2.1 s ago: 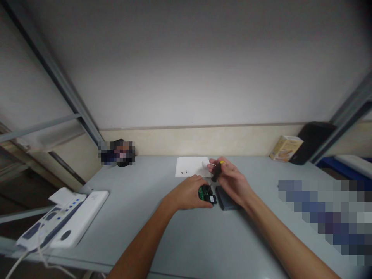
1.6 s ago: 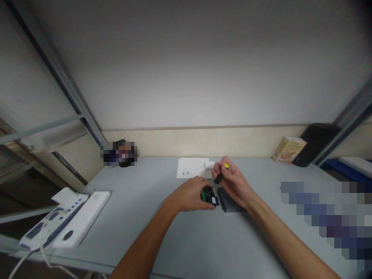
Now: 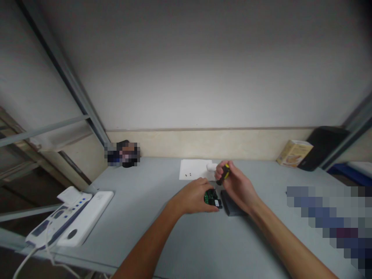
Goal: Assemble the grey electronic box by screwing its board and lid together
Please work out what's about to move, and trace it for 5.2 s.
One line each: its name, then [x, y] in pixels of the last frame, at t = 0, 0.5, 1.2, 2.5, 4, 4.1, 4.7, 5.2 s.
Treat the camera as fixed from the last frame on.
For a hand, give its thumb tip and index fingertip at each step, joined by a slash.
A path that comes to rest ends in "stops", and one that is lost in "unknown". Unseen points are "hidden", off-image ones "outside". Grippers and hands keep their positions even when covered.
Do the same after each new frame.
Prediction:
black and yellow screwdriver: [222, 177] [222, 179] [225, 177] [220, 177] [214, 172] [214, 172] [218, 169] [215, 171]
left hand: [219, 213]/[217, 196] [219, 215]/[217, 195] [218, 214]/[215, 193] [219, 216]/[213, 201] [194, 172]/[192, 179] [196, 174]/[193, 180] [197, 179]/[197, 180] [193, 178]/[193, 181]
right hand: [230, 162]/[223, 166] [229, 166]/[225, 169] [227, 165]/[225, 169] [221, 166]/[220, 166] [220, 167]/[218, 165] [220, 166]/[219, 165] [226, 162]/[223, 162] [221, 166]/[219, 166]

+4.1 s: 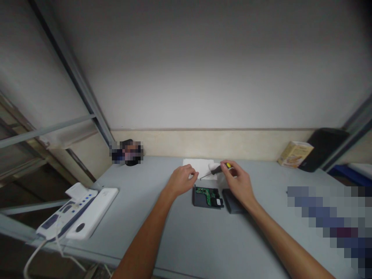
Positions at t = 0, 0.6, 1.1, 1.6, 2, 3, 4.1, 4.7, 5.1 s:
black and yellow screwdriver: [216, 170] [220, 168] [217, 170] [220, 168] [219, 168] [224, 163] [220, 169] [214, 175] [215, 174]
small black screw: hidden hidden hidden [195, 177] [196, 177] [199, 169] [197, 183] [199, 189] [200, 189]
left hand: [198, 173]/[196, 179] [199, 177]/[199, 179] [195, 177]/[196, 179] [199, 179]/[199, 179] [200, 178]/[200, 179] [200, 169]/[201, 172] [196, 185]/[198, 185] [199, 191]/[201, 189] [199, 191]/[201, 190]
right hand: [222, 165]/[221, 165] [228, 161]/[225, 161] [223, 165]/[221, 165] [226, 162]/[224, 163] [226, 162]/[225, 162] [234, 159]/[231, 158] [228, 164]/[226, 159] [220, 169]/[218, 165] [220, 168]/[219, 164]

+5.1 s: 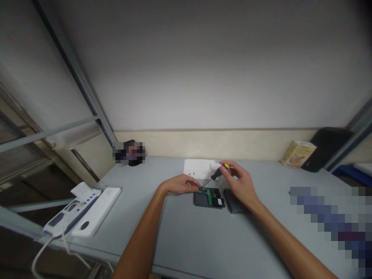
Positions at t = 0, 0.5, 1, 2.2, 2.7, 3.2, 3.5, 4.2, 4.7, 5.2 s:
black and yellow screwdriver: [216, 174] [216, 175] [205, 173] [206, 174] [208, 175] [208, 171] [209, 176] [208, 172] [208, 174] [207, 175]
right hand: [221, 168]/[220, 164] [220, 169]/[218, 165] [208, 167]/[202, 165] [204, 164]/[204, 165] [213, 160]/[208, 164] [214, 159]/[206, 161] [211, 161]/[209, 164] [214, 160]/[208, 162] [212, 162]/[209, 165] [211, 165]/[210, 167]

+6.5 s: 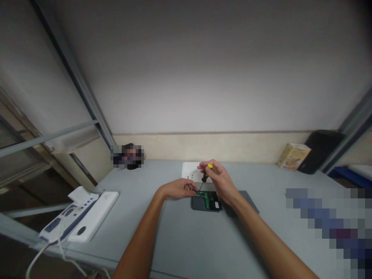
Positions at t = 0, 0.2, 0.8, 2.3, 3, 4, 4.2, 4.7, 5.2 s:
black and yellow screwdriver: [205, 176] [208, 174] [205, 176] [207, 176] [218, 171] [221, 172] [227, 170] [229, 174] [229, 173]
left hand: [196, 195]/[198, 193] [196, 195]/[199, 193] [197, 195]/[199, 193] [196, 194]/[199, 193] [190, 184]/[193, 185] [145, 163]/[136, 155] [169, 163]/[171, 158] [138, 164]/[124, 160] [155, 164]/[152, 156]
right hand: [207, 165]/[205, 167] [212, 162]/[203, 163] [208, 164]/[203, 168] [209, 164]/[208, 167] [225, 156]/[222, 160] [228, 155]/[226, 160] [234, 153]/[231, 157] stops

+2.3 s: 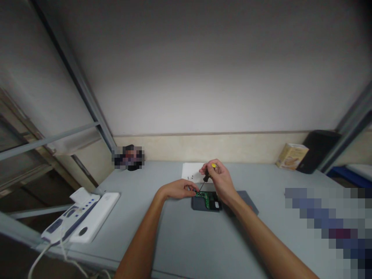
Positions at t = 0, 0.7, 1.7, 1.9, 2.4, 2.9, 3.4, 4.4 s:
black and yellow screwdriver: [207, 176] [218, 171] [221, 172] [227, 170] [229, 174] [229, 173] [241, 166] [227, 199]
grey box lid with red lettering: [244, 201] [244, 201] [244, 201] [244, 201] [244, 201] [244, 201] [244, 201] [217, 199]
left hand: [196, 195]/[200, 193] [190, 185]/[193, 185] [146, 164]/[137, 156] [170, 164]/[172, 159] [139, 165]/[125, 161] [155, 165]/[152, 157] [196, 185]/[197, 179] [209, 213]/[208, 188]
right hand: [209, 165]/[208, 167] [225, 156]/[222, 160] [227, 156]/[226, 160] [234, 153]/[231, 157] [236, 153]/[233, 157] [234, 154]/[232, 157] [233, 158]/[231, 153] [223, 211]/[213, 193]

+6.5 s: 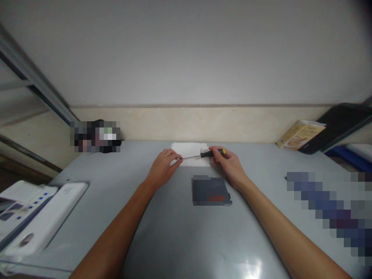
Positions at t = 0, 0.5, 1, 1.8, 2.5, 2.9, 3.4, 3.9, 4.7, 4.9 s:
black and yellow screwdriver: [206, 154] [207, 154] [207, 153] [212, 149] [236, 144] [239, 144] [246, 145] [245, 144] [238, 146] [236, 149]
grey box base with green circuit board: hidden hidden hidden hidden hidden [213, 191] [206, 180] stops
grey box lid with red lettering: [210, 191] [210, 191] [210, 191] [210, 191] [211, 190] [212, 183] [204, 172] stops
small black screw: [181, 159] [181, 158] [181, 156] [186, 155] [212, 151] [216, 167] [220, 168] stops
left hand: [182, 160]/[183, 160] [181, 158]/[181, 160] [180, 157]/[180, 159] [186, 157]/[185, 156] [208, 214]/[210, 188] [208, 194]/[209, 179] [198, 171]/[202, 172] [204, 183]/[212, 168] [203, 182]/[214, 170] [204, 181]/[214, 170]
right hand: [214, 149]/[209, 150] [214, 148]/[209, 149] [215, 148]/[210, 149] [222, 144]/[217, 142] [251, 133]/[243, 137] [250, 132]/[247, 130] [260, 133]/[259, 125] [257, 134]/[259, 123] [251, 138]/[244, 124] [234, 143]/[240, 130]

